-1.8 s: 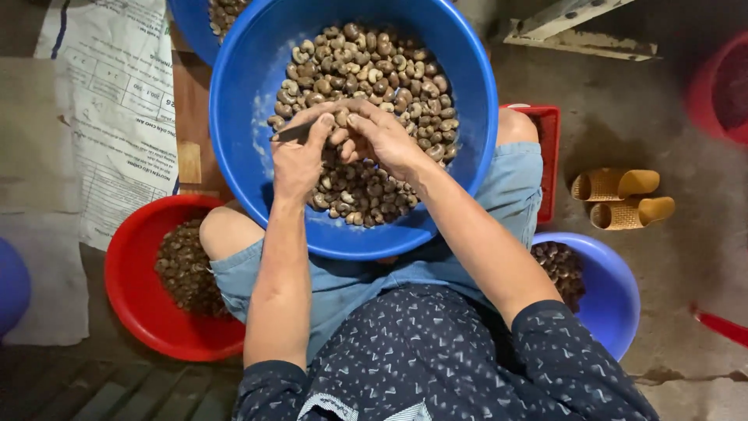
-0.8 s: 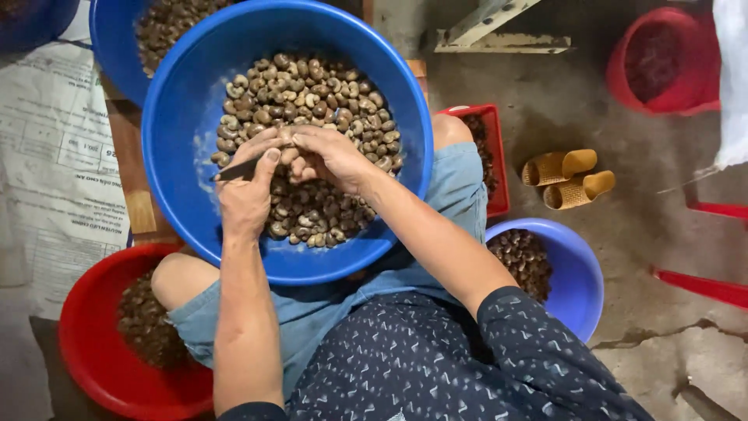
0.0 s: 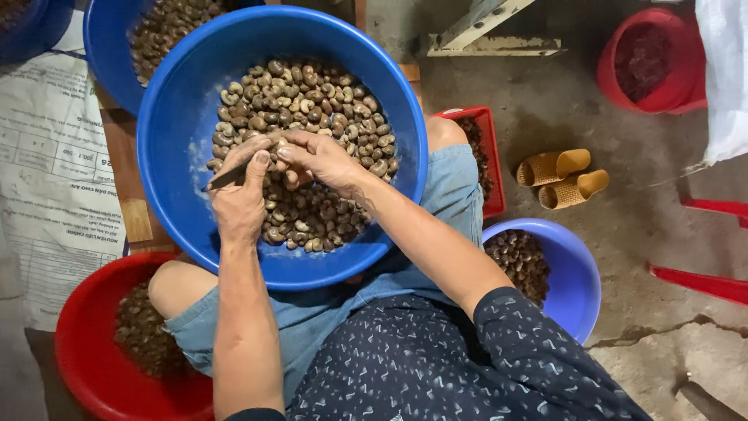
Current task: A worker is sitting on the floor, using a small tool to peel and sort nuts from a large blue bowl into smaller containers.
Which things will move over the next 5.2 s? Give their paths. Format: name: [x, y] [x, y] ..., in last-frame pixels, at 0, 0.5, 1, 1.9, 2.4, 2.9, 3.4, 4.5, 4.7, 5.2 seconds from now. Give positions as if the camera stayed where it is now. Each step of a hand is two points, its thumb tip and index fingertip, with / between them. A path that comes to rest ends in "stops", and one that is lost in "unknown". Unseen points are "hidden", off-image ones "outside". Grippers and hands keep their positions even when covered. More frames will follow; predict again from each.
small dark peeling knife: [230, 177] [228, 172] [219, 169] [236, 163] [244, 166] [237, 168] [240, 172] [232, 175] stops
brown cashew nut: hidden hidden hidden hidden hidden [289, 145] [288, 152] [281, 155] stops
left hand: [267, 148]/[268, 141] [264, 149]/[267, 142] [250, 144]/[253, 137] [259, 152]/[259, 139] [262, 156]/[261, 141] [265, 152]/[267, 138] [274, 156]/[279, 147] [269, 156]/[270, 150] [263, 154]/[265, 148] [270, 155]/[272, 149]
right hand: [283, 148]/[273, 136] [285, 151]/[273, 131] [365, 115]/[366, 94] [520, 164]/[533, 150] [341, 132]/[338, 127] [287, 153]/[285, 135] [293, 158]/[283, 134] [286, 161]/[275, 140] stops

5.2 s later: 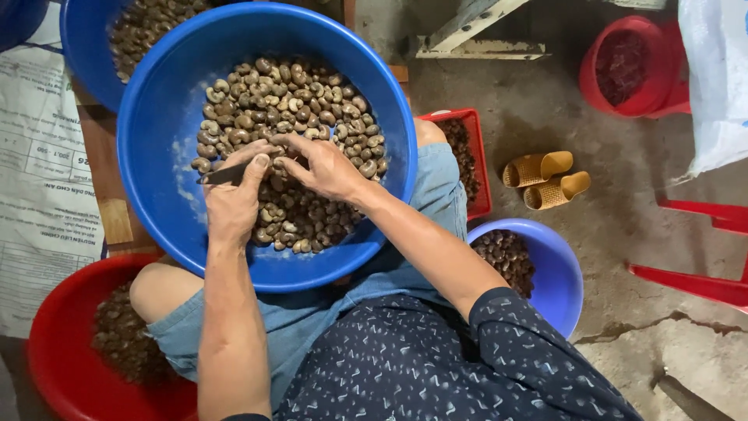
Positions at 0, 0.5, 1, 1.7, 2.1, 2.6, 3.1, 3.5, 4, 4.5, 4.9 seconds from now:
brown cashew nut: [277, 157] [276, 156] [273, 151] [284, 148] [509, 170] hidden hidden hidden hidden hidden hidden
brown cashew nut: hidden hidden hidden hidden hidden hidden hidden hidden [273, 141] [263, 152] [264, 150]
left hand: [267, 154]/[268, 148] [264, 153]/[263, 145] [263, 153]/[265, 146] [273, 157]/[274, 146] [269, 155]/[266, 144] [268, 156]/[269, 149] [251, 157]/[253, 147] [256, 157]/[255, 144] [255, 155]/[258, 146] stops
right hand: [284, 162]/[273, 139] [283, 157]/[278, 144] [282, 154]/[275, 143] [292, 150]/[286, 140] [499, 171]/[501, 161] [518, 204]/[520, 193] [287, 139]/[277, 120] [298, 143]/[282, 125] [276, 146]/[276, 138] [270, 147]/[261, 136] [271, 153]/[263, 134]

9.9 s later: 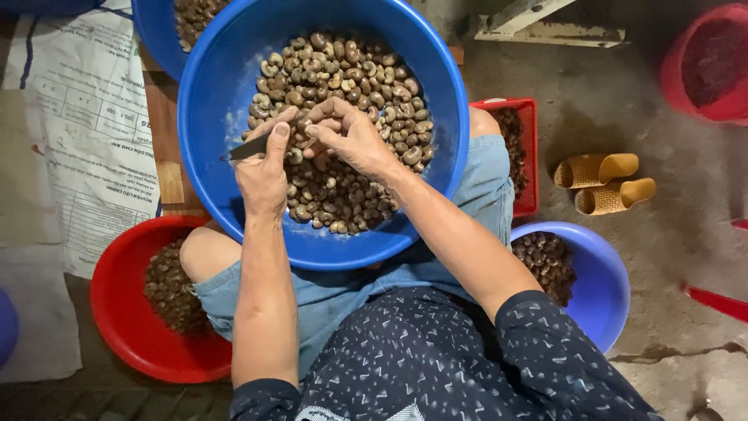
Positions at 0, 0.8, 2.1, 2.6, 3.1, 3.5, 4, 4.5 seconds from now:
small dark peeling knife: [249, 149] [259, 151] [268, 154] [264, 147] [263, 138] stops
left hand: [284, 125]/[290, 115] [296, 128]/[301, 115] [306, 133]/[309, 118] [291, 124]/[297, 113] [282, 125]/[282, 110] [287, 127]/[289, 115] [281, 128]/[283, 115] [277, 127]/[280, 112]
right hand: [313, 131]/[313, 116] [319, 114]/[313, 107] [321, 114]/[306, 109] [329, 105]/[316, 109] [542, 162]/[541, 160] [567, 236]/[557, 247] [346, 137]/[329, 109] [306, 122]/[310, 119]

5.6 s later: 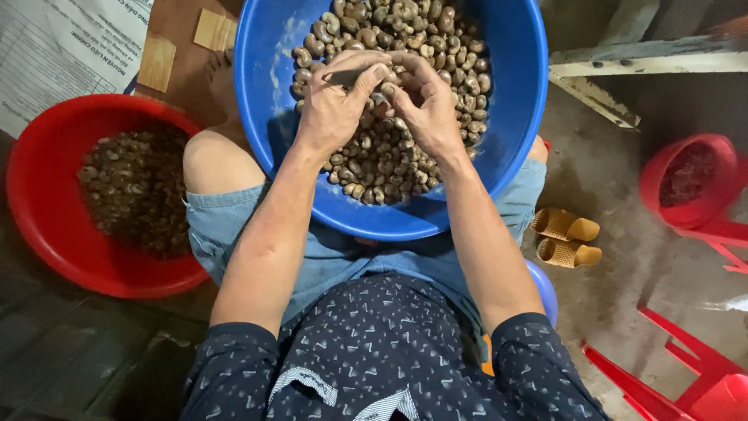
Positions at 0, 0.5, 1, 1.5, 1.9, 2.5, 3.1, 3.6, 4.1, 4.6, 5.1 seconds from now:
brown cashew nut: [390, 82] [387, 75] [402, 72] [401, 71] [394, 73] [393, 72] [397, 72] [393, 72] [402, 72] [409, 71] [410, 75]
left hand: [382, 72]/[388, 60] [373, 62]/[379, 49] [391, 76]/[400, 66] [383, 73]/[394, 56] [387, 77]/[395, 67] [384, 73]/[392, 58] [389, 75]/[392, 58] [386, 72]/[389, 56] [390, 79]/[395, 62] [397, 87]/[404, 70] [391, 79]/[401, 66]
right hand: [383, 90]/[389, 57] [387, 87]/[388, 58] [411, 76]/[399, 46] [410, 80]/[396, 53] [390, 85]/[395, 53] [396, 82]/[387, 55] [398, 81]/[378, 73] [399, 79]/[380, 73] [410, 76]/[392, 67] [426, 72]/[409, 75] [426, 71]/[411, 79]

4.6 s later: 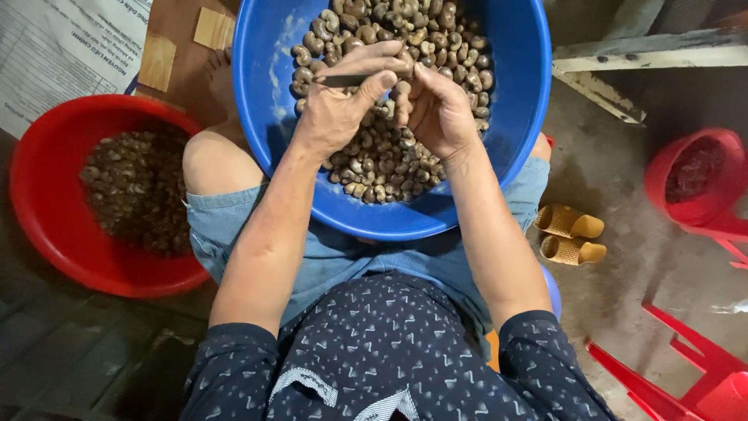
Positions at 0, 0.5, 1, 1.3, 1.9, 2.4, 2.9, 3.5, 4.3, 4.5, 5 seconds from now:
small dark peeling knife: [345, 80] [339, 78] [332, 67] [342, 69] [351, 76] [352, 77] [354, 76] [339, 77] [338, 76] [338, 78] [325, 70]
brown cashew nut: hidden hidden hidden hidden hidden hidden [411, 94] [383, 77] [384, 78] [384, 80] [380, 75]
left hand: [393, 84]/[401, 66] [388, 76]/[398, 62] [372, 61]/[373, 44] [372, 67]/[374, 53] [378, 74]/[381, 62] [372, 76]/[378, 70] [374, 75]/[375, 66] [375, 74]/[381, 57] [378, 76]/[381, 66] [380, 77]/[381, 64] [367, 65]/[372, 54]
right hand: [423, 68]/[406, 72] [423, 67]/[408, 75] [494, 91]/[486, 83] [569, 208]/[562, 204] [564, 225]/[562, 224] [431, 102]/[430, 86] [411, 103]/[414, 97] [390, 78]/[385, 55] [374, 95]/[384, 56] stops

